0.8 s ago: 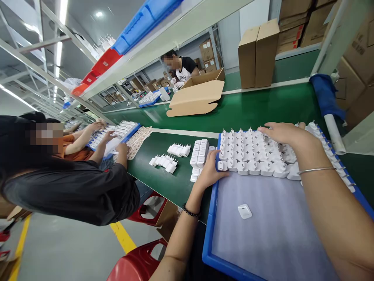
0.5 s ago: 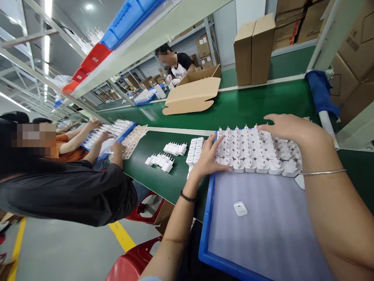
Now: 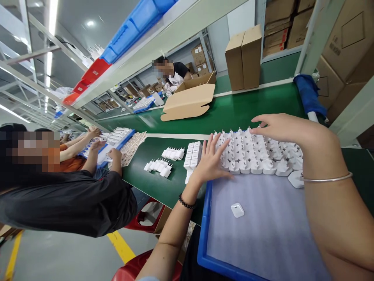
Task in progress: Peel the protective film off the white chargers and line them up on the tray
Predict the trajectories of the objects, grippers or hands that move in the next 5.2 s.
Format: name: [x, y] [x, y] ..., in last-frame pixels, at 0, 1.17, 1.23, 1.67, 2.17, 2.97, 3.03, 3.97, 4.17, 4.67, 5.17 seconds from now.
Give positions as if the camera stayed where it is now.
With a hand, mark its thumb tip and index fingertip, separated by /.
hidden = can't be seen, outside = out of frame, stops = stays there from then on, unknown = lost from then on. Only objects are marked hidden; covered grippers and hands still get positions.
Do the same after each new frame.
left hand: [237, 177]/[229, 138] [252, 180]/[248, 145] [249, 180]/[244, 149] [243, 230]/[239, 193] [245, 221]/[242, 205] [176, 175]/[167, 167] [176, 174]/[168, 166] [182, 181]/[179, 176] [181, 181]/[178, 177] [181, 178]/[178, 175] [180, 178]/[178, 176]
right hand: [250, 129]/[253, 121] [279, 118]/[279, 110] [281, 117]/[280, 110] [277, 120]/[280, 115] unknown

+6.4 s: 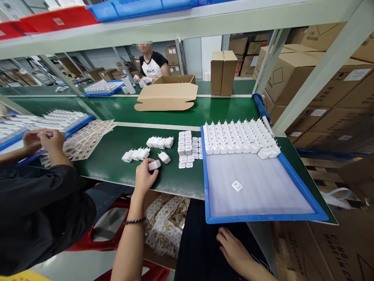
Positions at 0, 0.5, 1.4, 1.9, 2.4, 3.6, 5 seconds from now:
white plug charger: [154, 165] [203, 180] [224, 198] [223, 203] [224, 205] [226, 214] [212, 202]
white square charger faceplate: [226, 254] [226, 252] [250, 193] [235, 199] [233, 203] [237, 215] [214, 204]
left hand: [156, 169]/[154, 163] [206, 181]/[202, 171] [225, 204]/[229, 192] [231, 213]/[230, 196] [236, 215]/[233, 198] [243, 234]/[238, 207] [222, 211]/[214, 197]
right hand: [220, 250]/[215, 244] [221, 252]/[222, 251] [238, 191]/[243, 194] [234, 190]/[241, 204] [230, 194]/[241, 209] [225, 209]/[247, 216] [221, 188]/[219, 198]

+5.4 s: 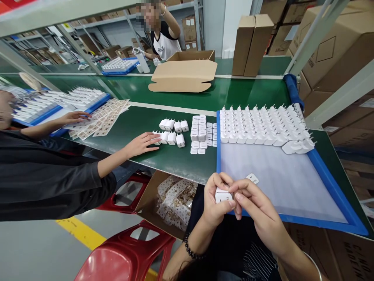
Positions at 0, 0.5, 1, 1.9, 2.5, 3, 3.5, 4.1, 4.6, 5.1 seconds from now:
white plug charger: [223, 196] [227, 196] [240, 202] [244, 173] [278, 146] stops
white plug charger: [180, 140] [180, 140] [180, 140] [180, 140] [180, 140] [180, 140] [185, 149] [191, 157] [205, 186] [204, 188]
white square charger faceplate: [252, 179] [252, 179] [252, 179] [252, 179] [252, 179] [252, 179] [249, 177] [245, 178] [228, 189] [218, 187]
white square charger faceplate: [224, 198] [226, 197] [236, 204] hidden hidden hidden hidden hidden hidden hidden
left hand: [236, 203]/[223, 192] [218, 184]/[227, 189] [235, 199]/[235, 199] [244, 177]/[249, 169] [183, 154]/[185, 150] [189, 146]/[187, 142] [178, 158]/[188, 148] [192, 165]/[193, 158] [220, 194]/[224, 179] [227, 199]/[227, 181]
right hand: [236, 190]/[229, 194] [236, 197]/[230, 191] [239, 198]/[240, 205] [241, 178]/[237, 172] [276, 143]/[290, 137] [256, 176]/[259, 172] [249, 179]/[251, 180] [242, 177]/[244, 184] [229, 182]/[232, 185] [224, 178]/[228, 185]

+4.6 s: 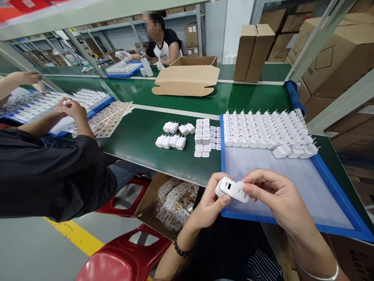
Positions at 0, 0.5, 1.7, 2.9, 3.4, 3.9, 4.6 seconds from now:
white plug charger: [226, 187] [226, 189] [228, 199] [233, 194] [229, 188] [233, 198] [235, 207]
white square charger faceplate: [241, 192] [232, 189] [237, 201] [241, 198] [234, 190] [237, 201] [240, 212]
left hand: [228, 197]/[231, 182] [236, 202]/[234, 184] [245, 220]/[240, 194] [243, 219]/[243, 192] [245, 213]/[237, 185] [251, 224]/[243, 194] [258, 230]/[246, 206]
right hand: [238, 185]/[241, 188] [232, 181]/[237, 188] [233, 193]/[255, 197] [239, 187]/[267, 203] [245, 190]/[241, 178] [247, 202]/[241, 195] [250, 211]/[247, 205]

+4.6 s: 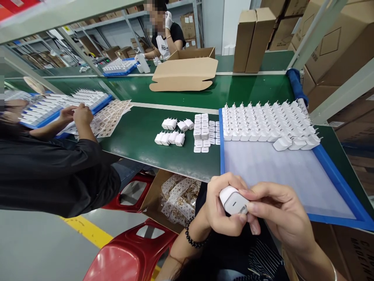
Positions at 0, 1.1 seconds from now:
white plug charger: [231, 200] [242, 194]
left hand: [254, 222]/[243, 199] [238, 171]/[235, 186]
right hand: [247, 204]/[244, 198] [230, 202]/[239, 195]

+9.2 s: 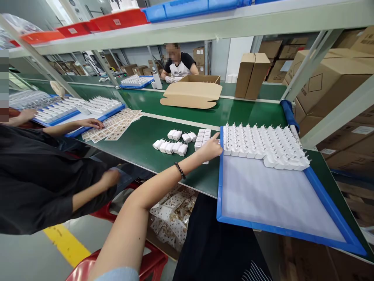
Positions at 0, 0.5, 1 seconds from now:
stack of white faceplates: [206, 154] [221, 159] [226, 171]
left hand: [216, 148]/[217, 155] [216, 147]/[220, 152] [227, 164]/[225, 171]

